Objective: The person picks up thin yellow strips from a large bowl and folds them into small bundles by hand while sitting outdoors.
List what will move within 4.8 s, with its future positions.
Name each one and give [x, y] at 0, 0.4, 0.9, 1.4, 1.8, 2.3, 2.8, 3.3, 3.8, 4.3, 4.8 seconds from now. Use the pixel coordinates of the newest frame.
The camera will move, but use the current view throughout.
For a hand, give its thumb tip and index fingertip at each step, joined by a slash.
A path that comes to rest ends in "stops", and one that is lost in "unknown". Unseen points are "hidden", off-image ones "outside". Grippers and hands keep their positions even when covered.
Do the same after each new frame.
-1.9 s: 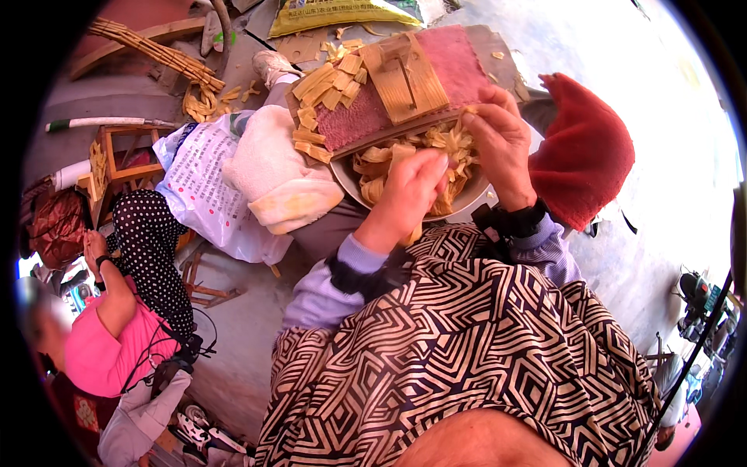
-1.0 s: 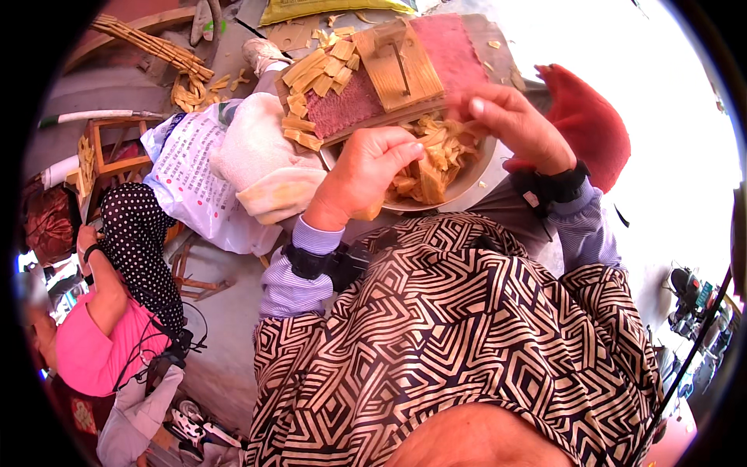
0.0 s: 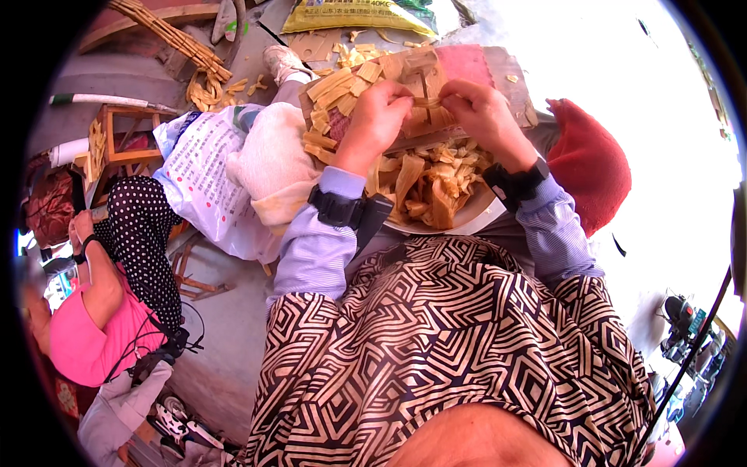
long thin yellow strip: [425, 103] [441, 138] [515, 155] [516, 112] [512, 143] [467, 155] [460, 141] [450, 141] [433, 138] [425, 110] [420, 108]
left hand: [409, 99]/[408, 101] [422, 136]/[428, 133] [496, 196]/[489, 189] [520, 145]/[535, 136] [502, 164]/[512, 144] [453, 163]/[462, 146] [447, 143]/[445, 146] [426, 153]/[422, 150] [420, 146]/[418, 140] [406, 119]/[404, 116] [405, 103]/[401, 102]
right hand: [449, 100]/[445, 95] [460, 140]/[455, 123] [529, 107]/[524, 119] [523, 118]/[510, 107] [506, 133]/[501, 115] [467, 150]/[444, 154] [471, 137]/[471, 133] [471, 129]/[464, 134] [494, 96]/[473, 96] [453, 103]/[450, 104] [446, 99]/[446, 97]

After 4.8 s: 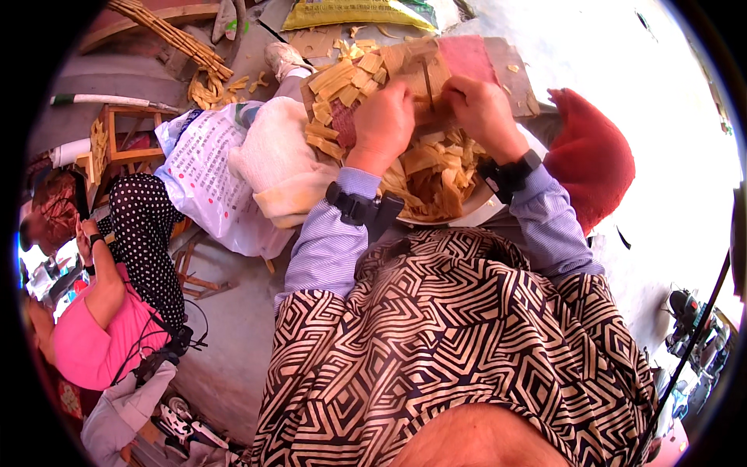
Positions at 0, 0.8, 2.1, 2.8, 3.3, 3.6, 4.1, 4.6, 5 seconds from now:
long thin yellow strip: [425, 100] [488, 183] [467, 135] [469, 147] [453, 139] [460, 136] [450, 151] [458, 163] [434, 106]
left hand: [410, 95]/[405, 95] [489, 145]/[497, 146] [459, 139]/[461, 127] [451, 159]/[460, 176] [431, 152]/[436, 142] [446, 160]/[447, 156] [441, 154]/[445, 165] [444, 162]/[449, 176] [411, 109]/[413, 111]
right hand: [451, 91]/[451, 89] [496, 161]/[494, 167] [459, 148]/[454, 141] [488, 125]/[484, 123] [477, 142]/[479, 126] [469, 145]/[465, 130] [473, 146]/[461, 131] [481, 167]/[472, 155] [467, 104]/[464, 98]

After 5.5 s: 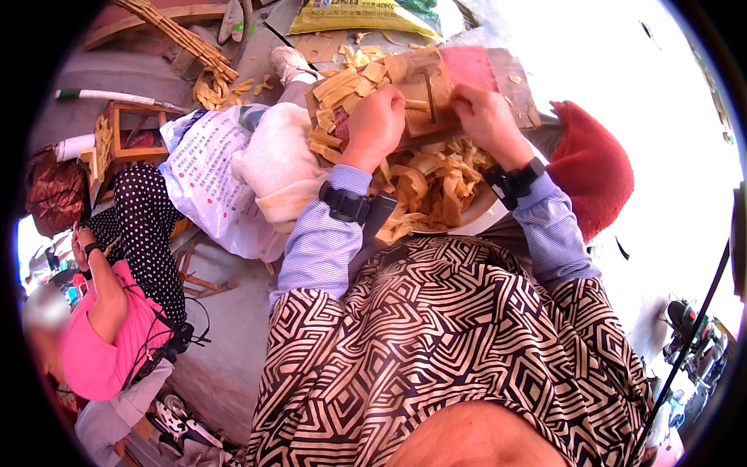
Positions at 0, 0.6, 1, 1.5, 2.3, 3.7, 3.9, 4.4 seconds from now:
long thin yellow strip: [417, 105] [468, 156] [459, 141] [458, 160] [455, 145] [457, 148] [470, 141] [463, 147]
left hand: [403, 104]/[401, 101] [450, 167]/[465, 176] [450, 158]/[462, 161] [456, 179]/[460, 180] [455, 163]/[464, 161] [429, 155]/[425, 148] [433, 153]/[434, 140] [457, 157]/[462, 162]
right hand: [462, 105]/[457, 101] [477, 114]/[491, 125] [457, 141]/[447, 141] [465, 158]/[464, 152] [458, 147]/[455, 138] [481, 141]/[481, 137] [486, 135]/[480, 130] [474, 145]/[470, 142]

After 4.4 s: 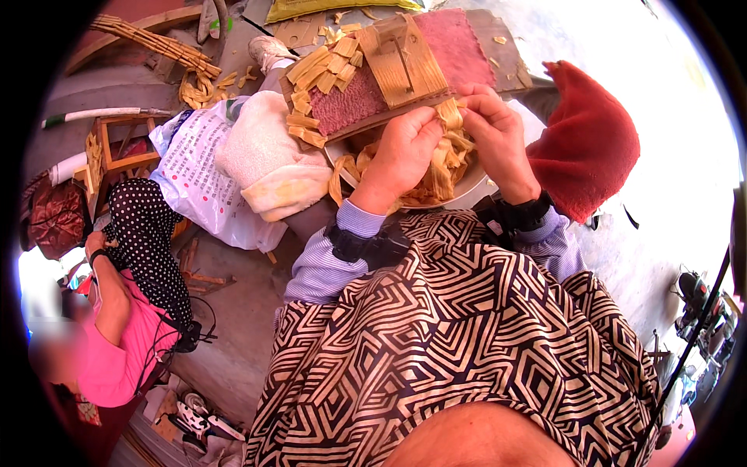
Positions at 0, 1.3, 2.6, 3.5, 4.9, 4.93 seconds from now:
long thin yellow strip: [448, 114] [448, 122] [437, 121] [443, 127] [423, 111] [423, 111]
left hand: [442, 126]/[449, 131] [438, 138]/[436, 127] [418, 142]/[416, 137] [425, 144]/[424, 138] [415, 99]/[437, 102] [413, 98]/[436, 101]
right hand: [460, 111]/[456, 108] [455, 134]/[458, 110] [476, 99]/[459, 101] [459, 135]/[452, 130] [438, 157]/[417, 138] [439, 157]/[417, 137]

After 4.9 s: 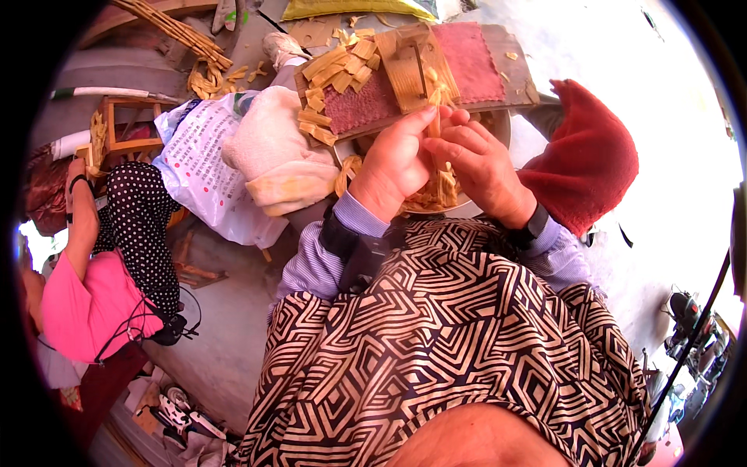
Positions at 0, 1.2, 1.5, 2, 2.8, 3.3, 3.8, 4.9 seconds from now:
long thin yellow strip: [437, 117] [464, 122] [458, 117] [465, 137] hidden hidden hidden [438, 153]
left hand: [428, 104]/[449, 109] [453, 132]/[451, 129] [452, 133]/[451, 135] [461, 154]/[452, 149] [463, 156]/[457, 150] [457, 150]/[455, 143] [457, 150]/[455, 145] [428, 152]/[436, 147]
right hand: [448, 163]/[430, 141] [467, 116]/[465, 119] [459, 118]/[464, 123] [471, 145]/[464, 140] [444, 141]/[439, 144] [463, 151]/[461, 150] [456, 148]/[455, 137] [439, 169]/[428, 136]

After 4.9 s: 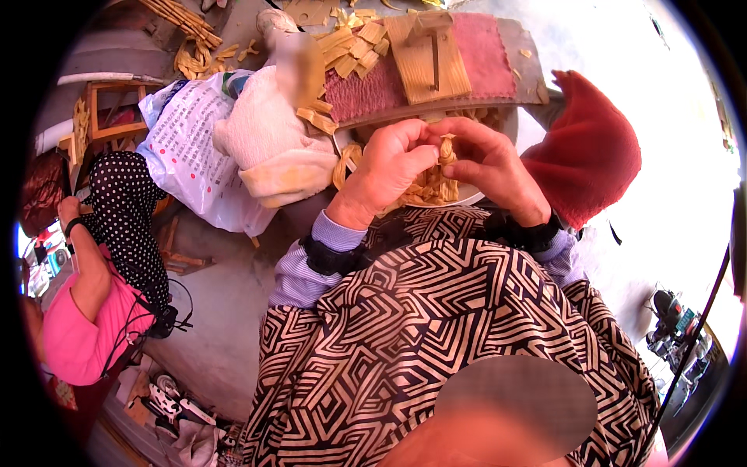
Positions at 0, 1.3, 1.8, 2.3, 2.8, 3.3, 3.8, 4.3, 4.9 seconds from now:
long thin yellow strip: [447, 149] [430, 141] [429, 149] [450, 183] [456, 164] [451, 95] [434, 62] [471, 104] [475, 141]
left hand: [436, 148]/[444, 142] [428, 153]/[416, 159] [412, 157]/[408, 165] [438, 188]/[437, 182] [449, 170]/[448, 170] [437, 101]/[434, 96] [421, 64]/[418, 61] [436, 122]/[434, 115] [467, 136]/[474, 129]
right hand: [447, 167]/[438, 132] [456, 163]/[445, 148] [463, 155]/[458, 147] [473, 190]/[472, 181] [479, 183]/[480, 169] [474, 99]/[473, 95] [455, 59]/[458, 56] [511, 85]/[481, 93] [483, 146]/[478, 138]

